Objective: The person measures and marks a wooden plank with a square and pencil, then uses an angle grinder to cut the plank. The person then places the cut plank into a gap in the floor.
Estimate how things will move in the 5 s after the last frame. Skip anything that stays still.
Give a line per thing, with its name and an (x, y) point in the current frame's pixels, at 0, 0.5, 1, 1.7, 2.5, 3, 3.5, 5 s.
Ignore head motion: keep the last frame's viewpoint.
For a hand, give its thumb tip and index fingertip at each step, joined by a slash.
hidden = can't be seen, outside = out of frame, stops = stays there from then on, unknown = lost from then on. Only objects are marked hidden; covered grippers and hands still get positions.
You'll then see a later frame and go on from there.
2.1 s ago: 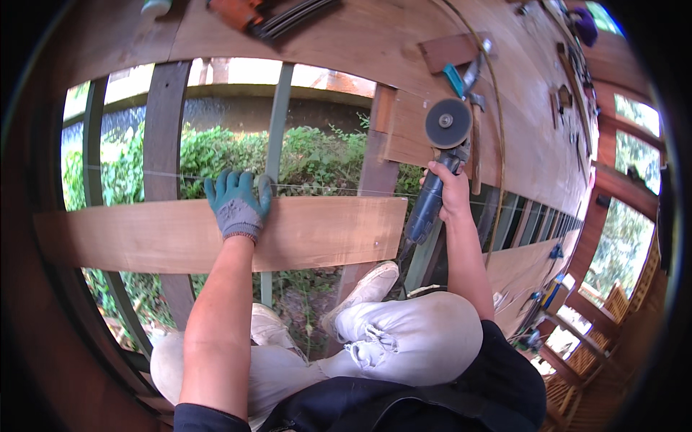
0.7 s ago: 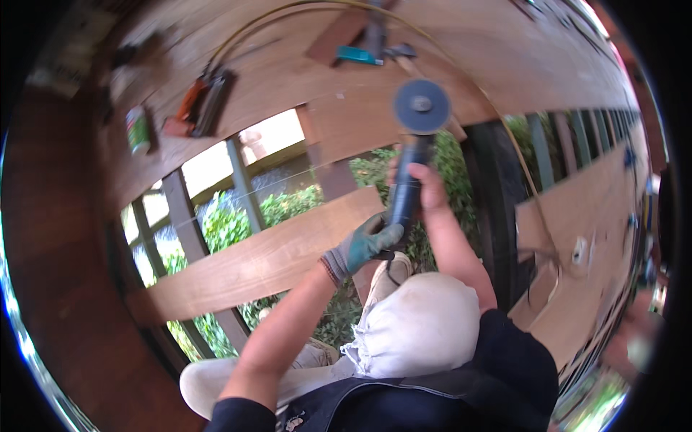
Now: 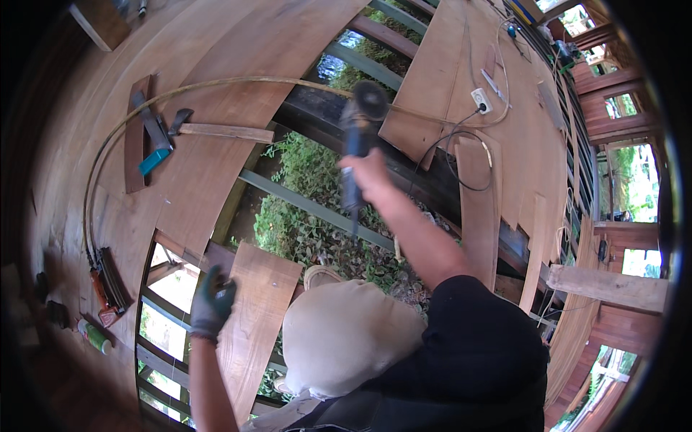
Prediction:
blue angle grinder: (359, 140) (423, 119) (423, 121) (412, 140) stops
light brown wooden plank: (251, 324) (251, 324) (251, 324) (250, 349) (210, 358) (204, 366) (205, 364) (185, 340)
left hand: (233, 284)/(221, 270) (189, 358)/(188, 359) (212, 282)/(207, 284) (230, 395)/(230, 397) (228, 377)/(230, 370) (221, 373)/(221, 370) (227, 375)/(227, 373) (195, 348)/(199, 346)
right hand: (342, 161)/(358, 155) (406, 142)/(415, 146) (396, 158)/(422, 145) (290, 236)/(296, 227) (285, 218)/(290, 221) (258, 231)/(265, 230) (256, 236)/(265, 225) (217, 280)/(221, 282)

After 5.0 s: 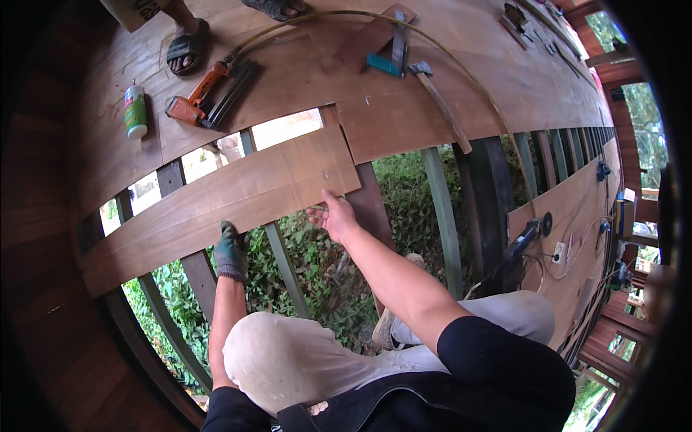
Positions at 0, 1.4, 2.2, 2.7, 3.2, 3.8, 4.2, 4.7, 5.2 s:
blue angle grinder: (530, 234) (530, 234) (529, 234) (514, 215) (487, 165) (459, 200) (461, 198) (406, 138) (385, 129)
light brown wooden plank: (222, 205) (217, 177) (221, 172) (207, 183) (207, 183) (199, 187) (213, 183) (221, 183) (227, 189)
left hand: (225, 221)/(227, 222) (221, 193)/(230, 205) (293, 192)/(288, 176) (481, 235)/(448, 214) (485, 214)/(477, 214) (289, 163)/(301, 169) (148, 215)/(152, 227) (142, 227)/(150, 226) (144, 229)/(146, 226)
right hand: (324, 191)/(320, 196) (315, 167)/(312, 178) (510, 239)/(510, 249) (503, 217)/(500, 213) (505, 157)/(469, 140) (464, 194)/(447, 186) (461, 199)/(451, 194) (405, 137)/(398, 138) (383, 135)/(379, 136)

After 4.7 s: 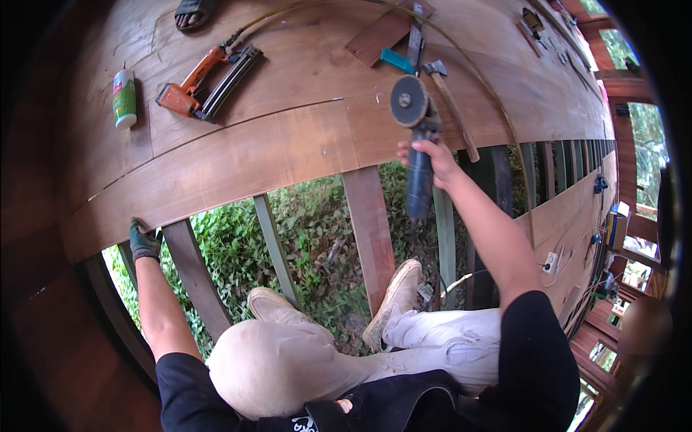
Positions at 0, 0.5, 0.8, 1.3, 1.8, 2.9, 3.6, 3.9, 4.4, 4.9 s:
blue angle grinder: (418, 146) (395, 132) (396, 130) (402, 130) (394, 132) (403, 136) (398, 134) (395, 132) stops
light brown wooden plank: (214, 168) (220, 175) (219, 174) (211, 167) (190, 176) (193, 183) (193, 186) (211, 176) (210, 165) (218, 167)
left hand: (132, 218)/(140, 216) (134, 220)/(136, 216) (131, 219)/(137, 214) (240, 214)/(227, 158) (240, 200)/(239, 155) (148, 211)/(151, 211) (148, 211)/(148, 213) (139, 214)/(147, 229) (167, 186)/(160, 194) (193, 194)/(202, 193)
right hand: (415, 142)/(407, 141) (391, 136)/(386, 136) (390, 135)/(385, 135) (386, 135)/(385, 135) (392, 137)/(386, 137) (406, 128)/(399, 130) (403, 128)/(397, 131) (393, 133)/(392, 134) (384, 130)/(385, 132) (386, 135)/(386, 134)

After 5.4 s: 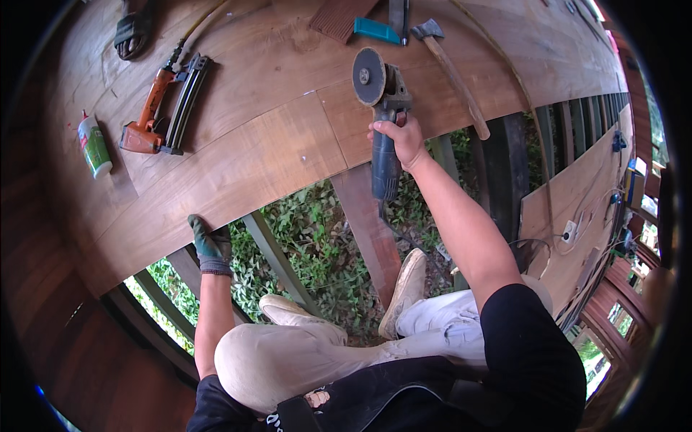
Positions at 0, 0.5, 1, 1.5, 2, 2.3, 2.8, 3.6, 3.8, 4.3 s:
blue angle grinder: (383, 121) (381, 124) (410, 120) (406, 126) (389, 141) (407, 111) (430, 112) (465, 125) (452, 140) (467, 141)
light brown wooden plank: (211, 186) (186, 177) stops
left hand: (191, 219)/(191, 215) (256, 233)/(251, 243) (430, 180)/(415, 180) (421, 188)/(399, 176) (416, 195)/(400, 189) (426, 180)/(402, 161) (193, 150)/(180, 146) (162, 207)/(160, 203) (149, 216)/(147, 213) (153, 208)/(151, 204)
right hand: (375, 125)/(377, 122) (371, 113)/(369, 115) (439, 102)/(395, 113) (429, 110)/(397, 122) (415, 121)/(381, 128) (390, 92)/(385, 97) (432, 88)/(416, 85) (456, 119)/(448, 116) (441, 140)/(444, 139) (458, 141)/(462, 134)

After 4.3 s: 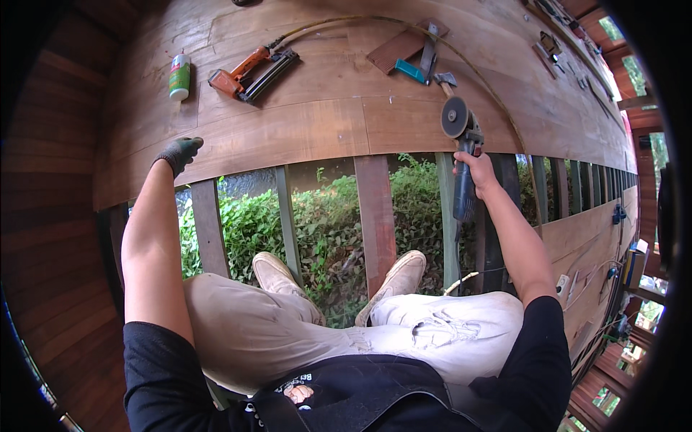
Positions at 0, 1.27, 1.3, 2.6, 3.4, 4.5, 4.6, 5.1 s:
blue angle grinder: (464, 157) (448, 155) (447, 155) (459, 157) (458, 159) (453, 161) (450, 160) (444, 161)
left hand: (203, 140)/(199, 144) (206, 151)/(201, 159) (206, 151)/(201, 159) (218, 136)/(210, 140) (212, 142)/(207, 150) (203, 151)/(204, 155) (204, 151)/(204, 155) (199, 155)/(200, 155)
right hand: (456, 154)/(460, 153) (438, 153)/(444, 154) (438, 153)/(444, 154) (454, 150)/(457, 153) (450, 155)/(455, 153) (443, 160)/(449, 158) (441, 161)/(447, 160) (433, 161)/(438, 161)

